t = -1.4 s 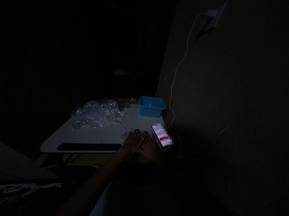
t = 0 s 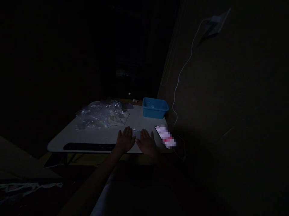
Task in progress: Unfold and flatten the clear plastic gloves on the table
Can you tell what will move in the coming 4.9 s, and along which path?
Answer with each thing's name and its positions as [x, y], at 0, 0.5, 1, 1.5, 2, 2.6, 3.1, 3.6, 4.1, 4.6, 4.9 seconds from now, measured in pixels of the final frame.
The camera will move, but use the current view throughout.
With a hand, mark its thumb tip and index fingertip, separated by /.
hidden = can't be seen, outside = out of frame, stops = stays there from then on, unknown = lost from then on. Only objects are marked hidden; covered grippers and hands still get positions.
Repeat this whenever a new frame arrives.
clear plastic glove: [136, 133] [137, 135] [132, 133] [140, 135] [140, 135] [140, 135] [139, 139] [139, 132] [140, 132] [139, 136] [139, 136]
left hand: [134, 137]/[132, 129] [130, 133]/[129, 127] [146, 138]/[145, 133] [133, 135]/[133, 128] [134, 135]/[133, 128] [134, 136]/[134, 129] [134, 130]/[137, 132] [138, 128]/[137, 132] [137, 131]/[137, 132] [135, 133]/[136, 132] [134, 133]/[135, 132]
right hand: [136, 140]/[140, 132] [140, 141]/[146, 132] [142, 142]/[145, 132] [139, 142]/[146, 132] [144, 136]/[142, 129] [145, 134]/[146, 136] [146, 133]/[144, 133] [142, 131]/[141, 131] [143, 131]/[143, 132] [145, 132]/[143, 132] [144, 132]/[142, 128]

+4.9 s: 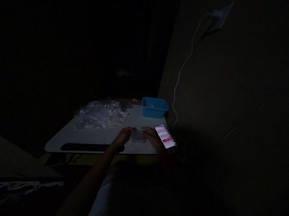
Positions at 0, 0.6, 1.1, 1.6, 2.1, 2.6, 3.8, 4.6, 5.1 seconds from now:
left hand: [132, 133]/[133, 133] [134, 138]/[137, 130] [134, 140]/[135, 132] [133, 141]/[136, 132] [134, 141]/[137, 132] [133, 142]/[137, 133] [134, 142]/[137, 133] [135, 139]/[137, 131] [127, 131]/[129, 126]
right hand: [143, 132]/[141, 128] [145, 133]/[142, 126] [133, 138]/[134, 129] [131, 140]/[134, 132] [131, 140]/[135, 131] [131, 139]/[135, 131] [132, 140]/[135, 131] [140, 136]/[138, 131] [140, 130]/[139, 129]

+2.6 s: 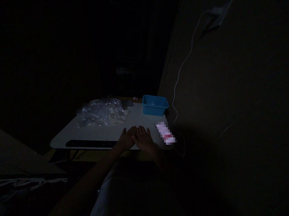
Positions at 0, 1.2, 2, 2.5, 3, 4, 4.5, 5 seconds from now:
left hand: [135, 138]/[138, 130] [135, 138]/[138, 130] [136, 136]/[138, 128] [129, 128]/[130, 123] [134, 132]/[135, 125] [135, 136]/[136, 129] stops
right hand: [132, 136]/[136, 128] [133, 136]/[136, 128] [141, 133]/[139, 128] [141, 127]/[140, 126] [141, 137]/[140, 130] [135, 135]/[138, 128] [143, 139]/[141, 130] [140, 136]/[137, 134]

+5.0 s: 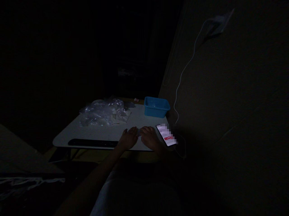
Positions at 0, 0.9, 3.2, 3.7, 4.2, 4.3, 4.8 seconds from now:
clear plastic glove: [139, 132] [137, 130] hidden hidden hidden hidden [148, 103]
left hand: [137, 136]/[138, 130] [135, 132]/[133, 136] [146, 105]/[144, 104] [146, 106]/[144, 104] [146, 106]/[144, 105] [145, 104]/[143, 104] [132, 110]/[134, 111]

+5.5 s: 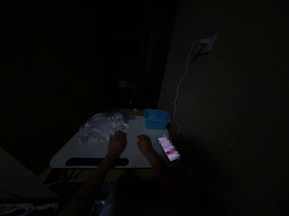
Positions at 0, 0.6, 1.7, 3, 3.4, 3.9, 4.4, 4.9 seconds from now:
clear plastic glove: hidden [123, 127] [142, 139] [147, 153] [144, 153] [140, 156] [139, 136] [137, 137]
left hand: [125, 140]/[124, 134] [124, 139]/[124, 136] [133, 139]/[131, 142] [142, 162]/[136, 138] [135, 146]/[134, 148] [132, 144]/[128, 147] [130, 120]/[128, 123] [126, 124]/[125, 128]
right hand: [139, 142]/[136, 139] [126, 135]/[123, 132] [151, 132]/[149, 127] [151, 136]/[150, 140] [150, 142]/[151, 143] [150, 141]/[152, 145] [150, 126]/[151, 124] [149, 125]/[149, 127]

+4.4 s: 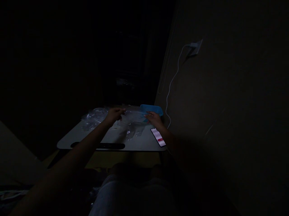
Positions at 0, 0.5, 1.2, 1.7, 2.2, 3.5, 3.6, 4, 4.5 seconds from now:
clear plastic glove: [134, 123] [132, 124] [120, 132] [133, 135] [133, 137] [134, 134] stops
left hand: [126, 109]/[125, 112] [123, 111]/[122, 115] [114, 132]/[113, 133] [127, 139]/[131, 138] [131, 149]/[132, 141] [137, 143]/[136, 137] stops
right hand: [144, 116]/[145, 114] [143, 115]/[143, 117] [128, 126]/[122, 126] [139, 144]/[136, 145] [143, 132]/[141, 132] [139, 139]/[136, 136] [141, 136]/[140, 133] [144, 129]/[141, 127] [141, 126]/[140, 125]

